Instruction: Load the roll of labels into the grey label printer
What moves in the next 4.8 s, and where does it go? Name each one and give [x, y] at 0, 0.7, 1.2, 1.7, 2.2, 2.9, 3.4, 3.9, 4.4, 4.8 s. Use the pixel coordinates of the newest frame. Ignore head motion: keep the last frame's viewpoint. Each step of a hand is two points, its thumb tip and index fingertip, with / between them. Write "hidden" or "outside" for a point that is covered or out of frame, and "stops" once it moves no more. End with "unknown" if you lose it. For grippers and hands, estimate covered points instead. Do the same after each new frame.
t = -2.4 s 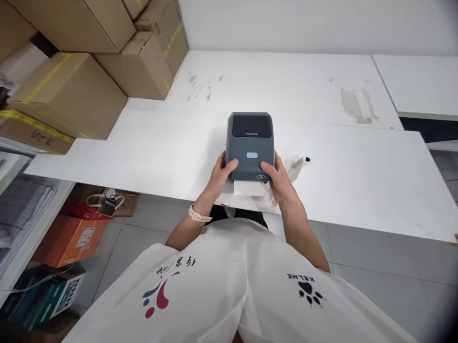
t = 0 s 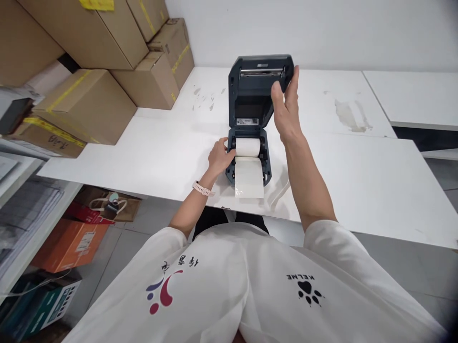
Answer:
large wide label roll: [248, 147] [245, 147] [303, 122] [294, 131] stops
small narrow label roll: [302, 165] [302, 165] [302, 165] [302, 165] [245, 144] [243, 151] stops
left hand: [233, 150]/[229, 139] [231, 154]/[230, 145] [230, 154]/[231, 146] [230, 154]/[231, 146] [231, 154]/[231, 146] [235, 153]/[231, 146] [238, 151]/[231, 145] [238, 150]/[231, 145] [238, 150]/[228, 146] [246, 178]/[227, 155]
right hand: [274, 90]/[292, 60] [246, 158]/[236, 134] [291, 130]/[301, 111] [301, 173]/[301, 158] [247, 147]/[241, 140] [240, 189]/[238, 172] [242, 188]/[235, 169] [242, 189]/[235, 170] [241, 191]/[238, 172] [313, 64]/[317, 47]

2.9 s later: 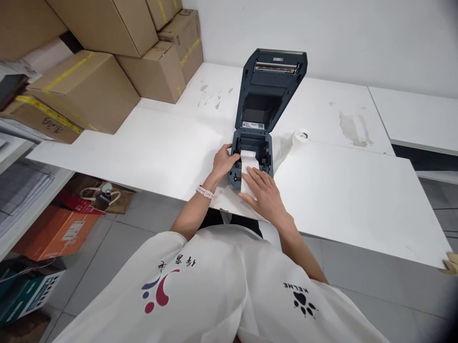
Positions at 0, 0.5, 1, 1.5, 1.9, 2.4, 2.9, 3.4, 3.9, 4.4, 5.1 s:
grey label printer: [255, 129] [255, 129] [255, 129] [255, 129] [256, 129] [257, 152] [254, 154] [255, 155] [255, 155] [257, 132] [256, 127]
left hand: [238, 155]/[235, 147] [241, 154]/[235, 147] [242, 153]/[235, 147] [243, 153]/[232, 147] [248, 183]/[230, 157] [230, 165]/[225, 153] [246, 166]/[232, 149] [251, 191]/[241, 205] [238, 184]/[239, 201] [242, 155]/[236, 139] [235, 157]/[237, 135]
right hand: [241, 193]/[240, 175] [242, 192]/[237, 172] [243, 193]/[238, 173] [241, 195]/[240, 176] [331, 75]/[335, 58] [290, 145]/[269, 141] [266, 171]/[260, 156] [265, 171]/[257, 162] [257, 181]/[262, 161] [305, 65]/[315, 28] [252, 155]/[243, 151]

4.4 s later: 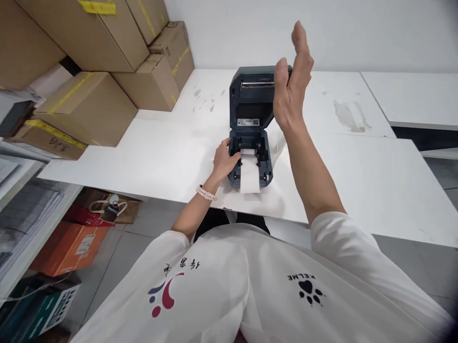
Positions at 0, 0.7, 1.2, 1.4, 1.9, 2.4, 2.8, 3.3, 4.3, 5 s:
grey label printer: [250, 129] [250, 124] [250, 125] [250, 125] [250, 126] [251, 119] [250, 122] [250, 125] stops
large wide label roll: [295, 131] [295, 131] [295, 131] [295, 131] [297, 131] [259, 138] [246, 147] stops
small narrow label roll: [248, 152] [246, 151] [300, 158] [307, 158] stops
left hand: [239, 153]/[232, 138] [233, 156]/[232, 134] [232, 156]/[229, 135] [232, 156]/[230, 134] [232, 156]/[229, 134] [232, 156]/[228, 135] [233, 156]/[228, 136] [233, 155]/[231, 138] [235, 154]/[231, 141] [238, 174]/[225, 160]
right hand: [284, 59]/[291, 24] [249, 152]/[240, 150] [297, 168]/[289, 158] [301, 167]/[300, 158] [291, 139]/[295, 125] [264, 150]/[256, 135] [244, 157]/[240, 144] [241, 185]/[236, 171] [230, 188]/[229, 169] [312, 40]/[280, 54]

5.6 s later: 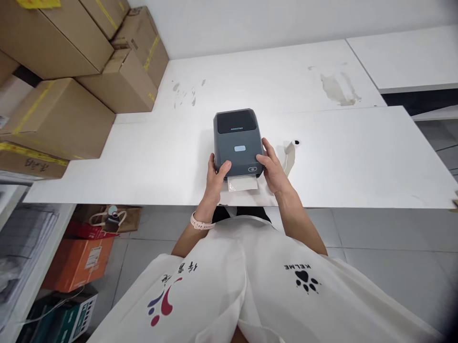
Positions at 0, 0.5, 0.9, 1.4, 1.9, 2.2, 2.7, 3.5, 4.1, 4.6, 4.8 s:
grey label printer: [238, 144] [239, 142] [239, 143] [234, 120] [233, 118] [235, 138] [237, 144] [237, 147] [237, 147] [237, 146] [238, 141]
right hand: [256, 154]/[260, 137] [260, 146]/[262, 132] [266, 149]/[267, 127] [280, 35]/[260, 24] [270, 34]/[251, 28] [258, 116]/[241, 118] [248, 158]/[252, 140] [244, 154]/[259, 132] [263, 151]/[261, 136] [268, 158]/[262, 145] [274, 143]/[267, 127]

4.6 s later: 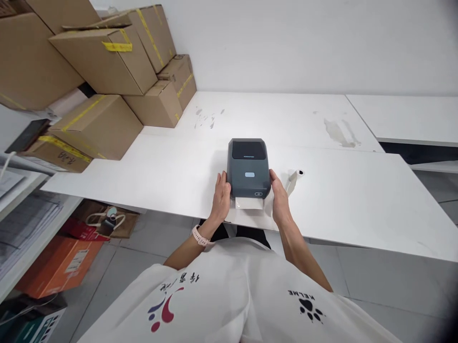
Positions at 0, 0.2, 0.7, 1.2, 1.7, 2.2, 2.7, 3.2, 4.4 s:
grey label printer: [248, 168] [250, 164] [248, 144] stops
large wide label roll: [246, 163] [246, 163] [246, 163] [243, 163] [293, 137] [281, 150] stops
small narrow label roll: [299, 173] [299, 173] [299, 173] [299, 173] [299, 173] [299, 173] [293, 176] [244, 163] [245, 167]
left hand: [228, 184]/[225, 172] [224, 171]/[225, 158] [232, 169]/[229, 159] [230, 169]/[231, 161] [232, 169]/[231, 149] [230, 170]/[227, 162] [231, 169]/[227, 164] [231, 170]/[227, 163] [239, 166]/[225, 157]
right hand: [275, 183]/[270, 170] [282, 170]/[276, 156] [257, 117]/[275, 85] [243, 173]/[236, 158] [287, 150]/[289, 126] [282, 156]/[284, 139] [290, 183]/[284, 175] [245, 164]/[238, 157] [242, 191]/[238, 185]

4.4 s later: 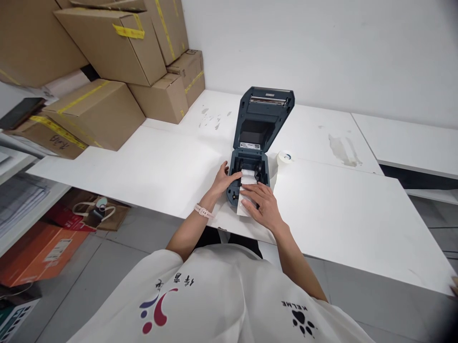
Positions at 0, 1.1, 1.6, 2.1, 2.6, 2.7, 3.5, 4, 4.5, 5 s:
grey label printer: [252, 151] [250, 177] [252, 174] [251, 176] [250, 176] [251, 176] [253, 151] stops
small narrow label roll: [248, 174] hidden hidden hidden hidden hidden [248, 174] [247, 174] [278, 191] [300, 194]
left hand: [242, 172]/[228, 161] [226, 174]/[224, 166] [244, 181]/[238, 168] [244, 210]/[241, 222] [246, 211]/[242, 223] [237, 205]/[237, 221] [240, 174]/[233, 160] [234, 174]/[235, 160] stops
right hand: [243, 199]/[239, 192] [270, 177]/[262, 170] [263, 188]/[255, 176] [263, 189]/[259, 177] [256, 191]/[251, 185] [260, 196]/[259, 183] [277, 125]/[293, 97] [253, 165]/[246, 164] [277, 197]/[268, 187] [302, 187]/[305, 170]

